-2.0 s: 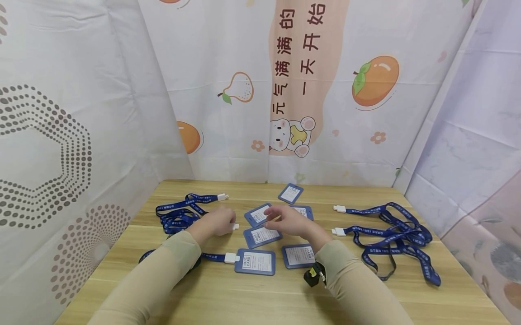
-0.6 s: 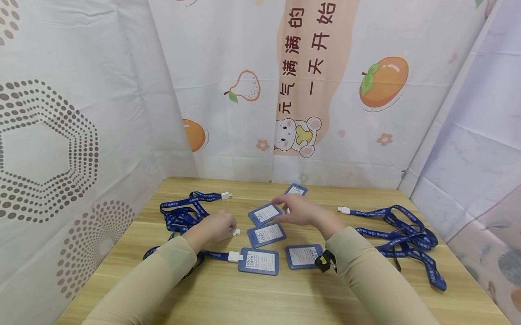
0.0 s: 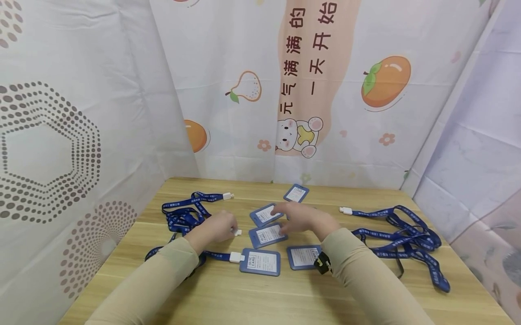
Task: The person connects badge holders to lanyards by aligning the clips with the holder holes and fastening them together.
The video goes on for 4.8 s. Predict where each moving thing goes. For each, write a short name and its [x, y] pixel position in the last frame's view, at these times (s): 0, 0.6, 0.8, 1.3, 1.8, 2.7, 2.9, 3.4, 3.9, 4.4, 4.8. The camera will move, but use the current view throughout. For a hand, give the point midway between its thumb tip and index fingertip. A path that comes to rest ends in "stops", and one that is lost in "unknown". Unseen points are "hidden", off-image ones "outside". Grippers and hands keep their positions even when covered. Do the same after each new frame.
right hand: [279, 226] [279, 234] [278, 235] [279, 236] [279, 238] [277, 239] stops

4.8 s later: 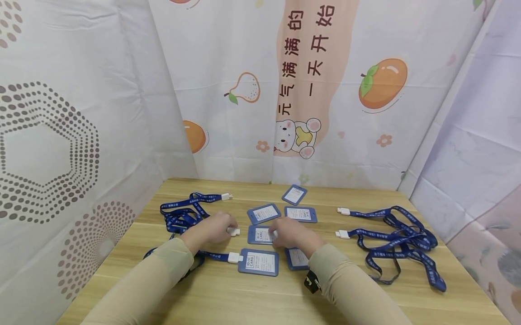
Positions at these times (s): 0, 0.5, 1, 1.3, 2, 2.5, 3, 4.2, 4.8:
left hand: [237, 234] [238, 234] [238, 235] [238, 235] [241, 236] [243, 237] stops

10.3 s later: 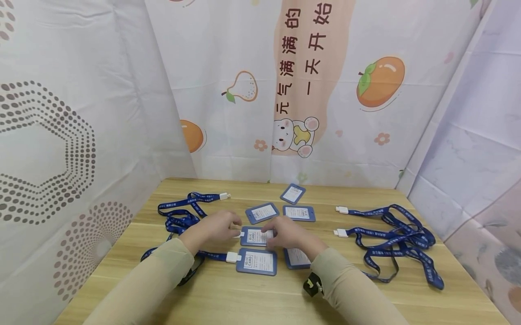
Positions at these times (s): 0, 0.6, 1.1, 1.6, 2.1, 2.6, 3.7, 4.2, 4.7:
blue lanyard with white clip: [182, 226] [212, 232] stops
left hand: [245, 232] [245, 213] [243, 199] [241, 191] [236, 191] [236, 189] [226, 195] stops
right hand: [268, 241] [269, 225] [272, 210] [271, 200] [269, 198] [269, 196] [260, 203] stops

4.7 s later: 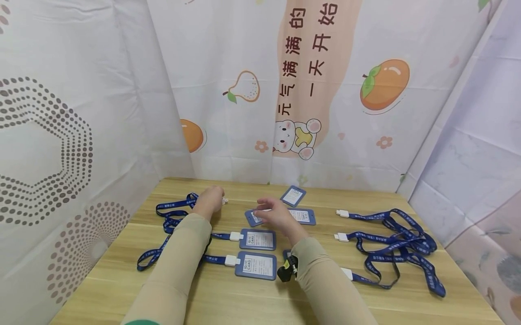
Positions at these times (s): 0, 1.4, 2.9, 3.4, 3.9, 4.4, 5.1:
left hand: [224, 200] [226, 212] [235, 218] [238, 222] stops
right hand: [259, 208] [263, 212] [271, 216] [276, 220] [278, 219] [280, 203] [271, 199]

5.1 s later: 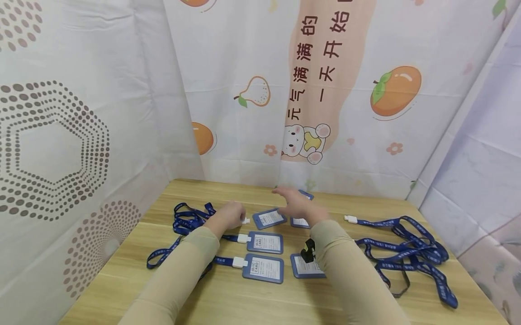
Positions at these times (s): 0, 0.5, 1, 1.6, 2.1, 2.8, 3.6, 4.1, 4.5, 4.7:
right hand: [279, 202] [275, 214] [278, 222] [276, 222] [277, 222] [277, 225] stops

